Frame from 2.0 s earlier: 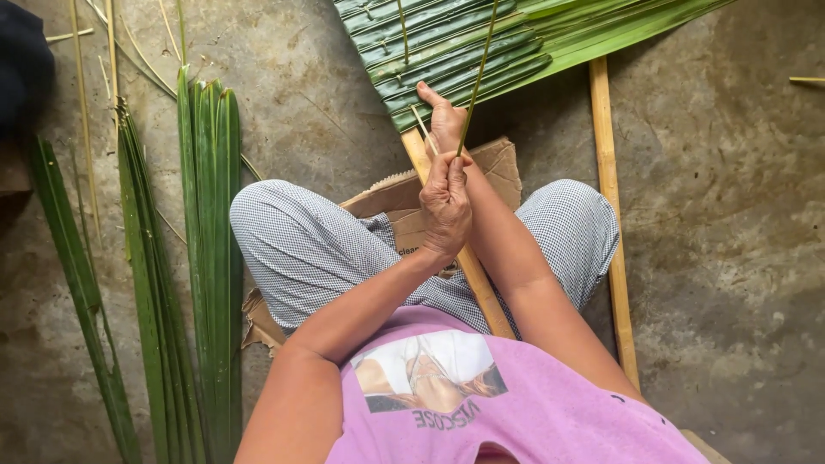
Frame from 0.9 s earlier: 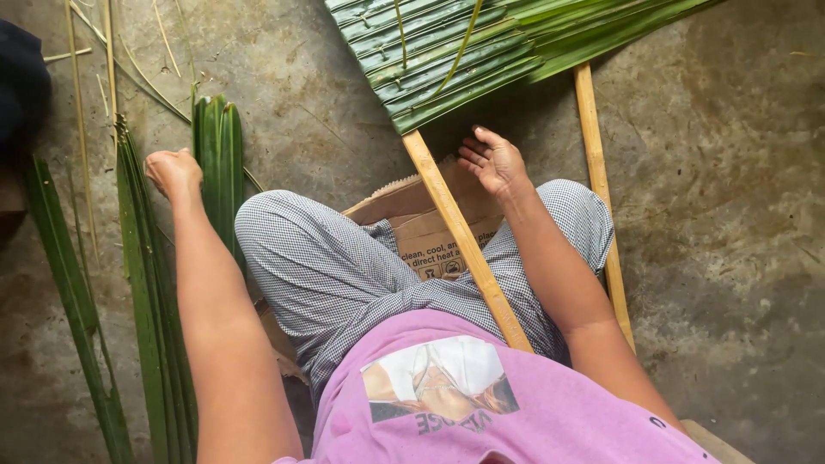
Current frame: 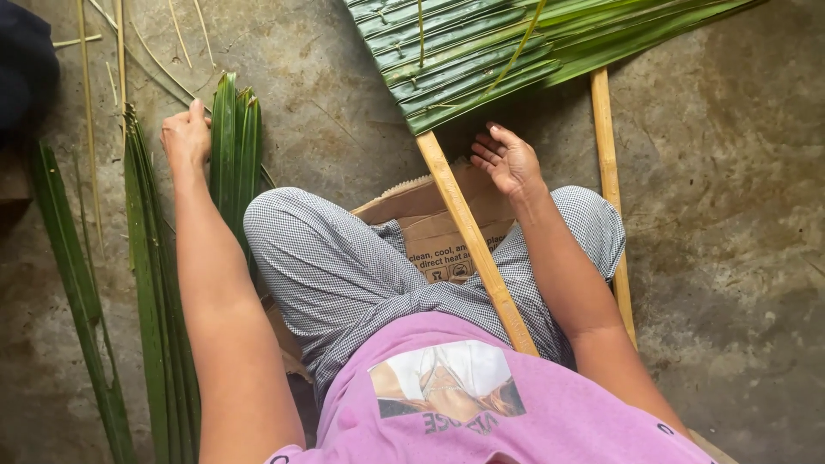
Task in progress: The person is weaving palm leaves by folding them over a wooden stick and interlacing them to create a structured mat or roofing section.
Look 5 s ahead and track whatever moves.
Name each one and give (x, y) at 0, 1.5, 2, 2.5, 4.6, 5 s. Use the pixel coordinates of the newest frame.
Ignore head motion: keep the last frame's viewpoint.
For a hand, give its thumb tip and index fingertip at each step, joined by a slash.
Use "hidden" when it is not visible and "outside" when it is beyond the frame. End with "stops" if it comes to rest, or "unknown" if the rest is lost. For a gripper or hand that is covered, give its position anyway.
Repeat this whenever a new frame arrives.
long thin pale strip: (208, 45) (492, 150) (540, 146) (380, 200) hidden outside
left hand: (197, 104)/(208, 120) (596, 319)/(606, 309) (537, 163)/(566, 103) (562, 87)/(555, 88) (543, 327)/(530, 297) (562, 293)/(545, 292)
right hand: (491, 128)/(491, 122) (505, 198)/(504, 151) unknown

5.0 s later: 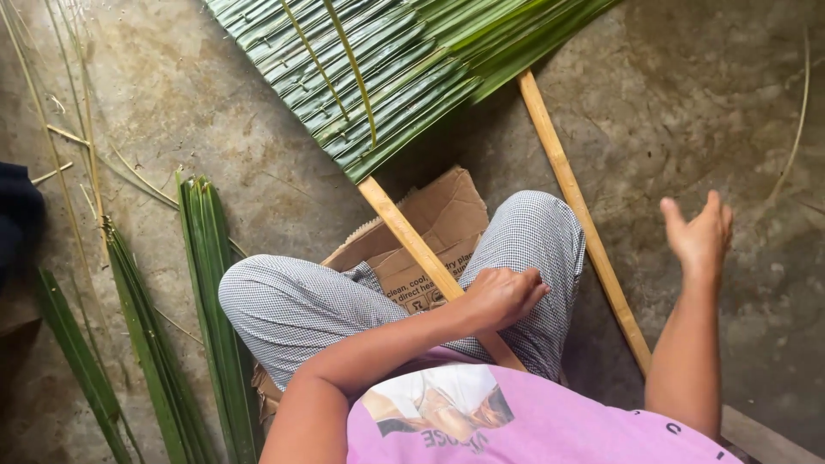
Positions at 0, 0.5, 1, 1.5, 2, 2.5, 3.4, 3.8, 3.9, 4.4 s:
long thin pale strip: (802, 116) (790, 163) (764, 118) (729, 95) (693, 163) (662, 168) stops
long green palm leaf: hidden hidden hidden hidden hidden hidden (167, 270) (230, 310) (260, 277) (290, 295)
left hand: (543, 287)/(528, 289) (479, 290)/(482, 286) (384, 262)/(388, 257) (267, 255)/(269, 248) (169, 270)/(170, 267) (197, 246)/(192, 247) (152, 262)/(151, 262) (229, 256)/(232, 261) (265, 266)/(261, 265) (227, 290)/(202, 294)
right hand: (668, 202)/(716, 192) (717, 260)/(730, 274) (743, 174)/(739, 164) (726, 171)/(722, 157) (720, 146)/(727, 130) (469, 159)/(463, 151) (439, 164)/(433, 160) (275, 233)/(270, 210) (257, 231)/(255, 208) (302, 261)/(278, 248)

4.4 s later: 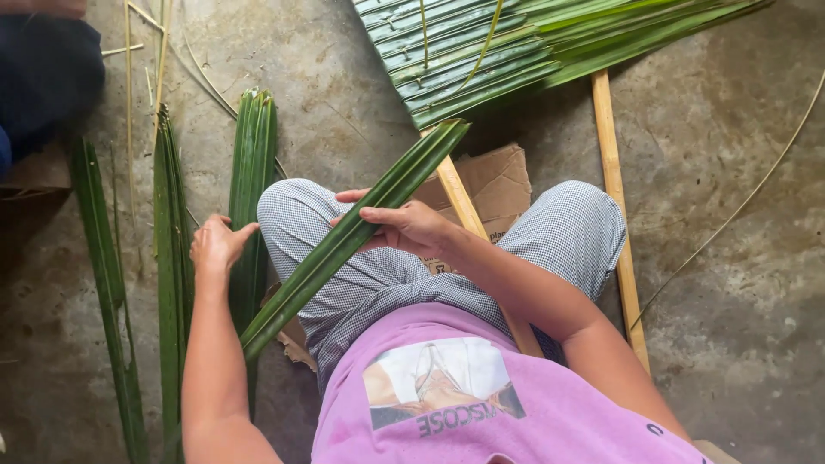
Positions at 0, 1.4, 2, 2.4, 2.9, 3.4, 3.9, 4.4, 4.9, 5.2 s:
long green palm leaf: (342, 242) (321, 254) (318, 235) (318, 235) (326, 212) (343, 203) (341, 202) stops
long green palm leaf: (250, 206) (238, 167) (310, 210) (310, 211) (324, 184) (341, 180) (340, 180) (338, 181) stops
left hand: (256, 226)/(228, 224) (236, 190)/(214, 148) (399, 170)/(393, 149) (408, 166)/(402, 147) (424, 149)/(412, 124) (428, 173)/(418, 135) (430, 172)/(421, 135) (429, 172)/(420, 136) (400, 157)/(393, 165) (393, 164)/(391, 170)
right hand: (363, 211)/(339, 193) (432, 173)/(413, 154) (440, 164)/(428, 160) (445, 146)/(435, 155) (492, 121)/(482, 126) (493, 108)/(484, 113) (492, 106)/(486, 115) (454, 121)/(456, 128) stops

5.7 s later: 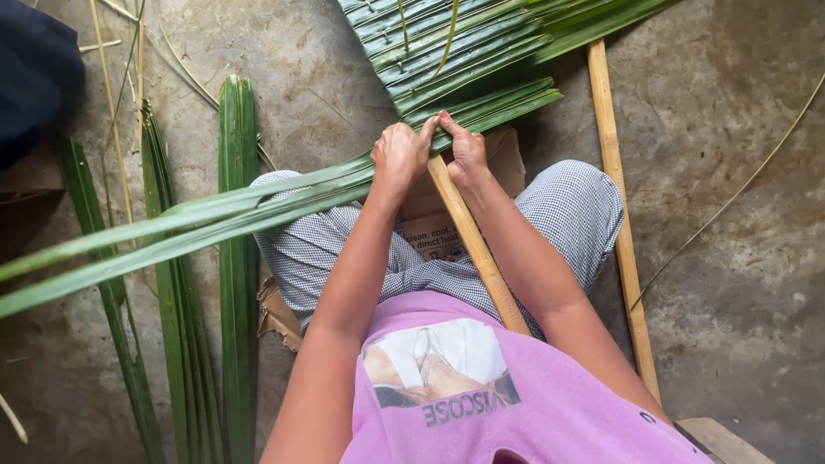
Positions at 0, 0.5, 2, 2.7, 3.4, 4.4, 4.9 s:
long green palm leaf: (322, 200) (360, 146) (498, 112) (496, 112) (495, 126) stops
long green palm leaf: (320, 179) (344, 88) (489, 95) (488, 96) (490, 110) stops
left hand: (438, 118)/(407, 143) (432, 108)/(430, 115) (430, 117)/(428, 117) (428, 115)/(429, 113) (427, 108)/(424, 120) (424, 103)/(416, 126) (409, 103)/(415, 126)
right hand: (442, 110)/(447, 119) (446, 107)/(460, 147) (505, 80)/(503, 80) (510, 83)/(506, 86) (506, 94)/(521, 107) (505, 99)/(512, 107) (504, 97)/(511, 107)

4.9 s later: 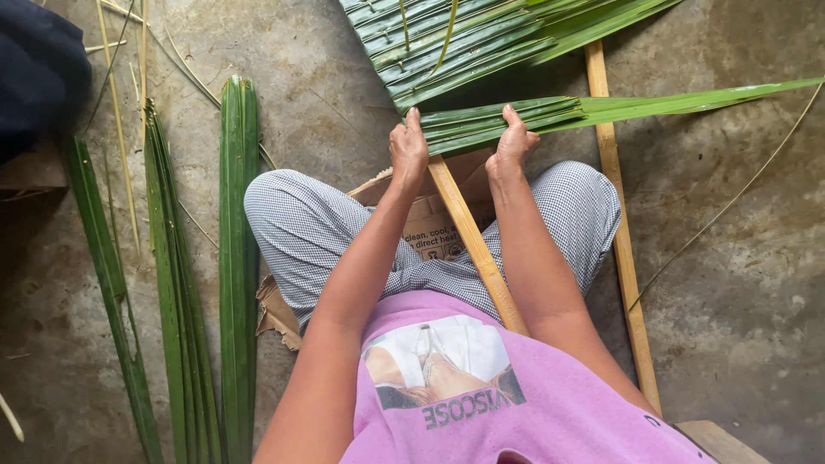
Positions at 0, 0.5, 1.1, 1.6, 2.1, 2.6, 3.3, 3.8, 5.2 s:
long green palm leaf: (498, 133) (497, 134) (496, 134) (495, 132) (500, 129) (499, 130) (501, 128) (499, 127) (492, 107)
long green palm leaf: (491, 116) (491, 117) (490, 116) (488, 114) (493, 108) (493, 110) (495, 109) (494, 109) (484, 89)
left hand: (412, 108)/(418, 131) (402, 114)/(415, 116) (401, 119)/(408, 118) (400, 121)/(401, 125) (402, 118)/(404, 121) (410, 116)/(406, 119) (407, 107)/(406, 119) (401, 126)/(407, 117) (405, 140)/(421, 138)
right hand: (507, 102)/(514, 112) (507, 99)/(515, 113) (506, 98)/(512, 109) (504, 98)/(513, 110) (514, 100)/(520, 106) (511, 98)/(517, 108) (511, 96)/(516, 103) (512, 96)/(516, 105) (507, 79)/(499, 88)

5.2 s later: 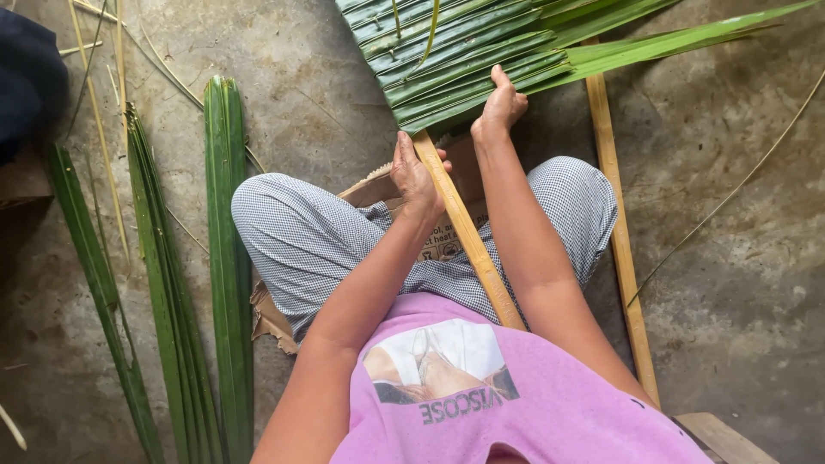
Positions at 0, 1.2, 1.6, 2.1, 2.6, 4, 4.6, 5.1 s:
yellow-green stitching strip: (432, 31) (432, 31) (432, 31) (432, 31) (432, 31) (421, 13) (445, 81) (452, 81)
left hand: (399, 135)/(415, 132) (410, 92)/(412, 98) (416, 89)/(412, 96) (413, 89)/(412, 95) (414, 83)/(410, 95) (381, 23)/(385, 28) (400, 83)/(399, 83) (402, 84)/(399, 85)
right hand: (501, 70)/(493, 80) (498, 65)/(494, 69) (493, 68)/(492, 72) (485, 59)/(485, 75) (431, 83)/(442, 99) (431, 95)/(431, 93) stops

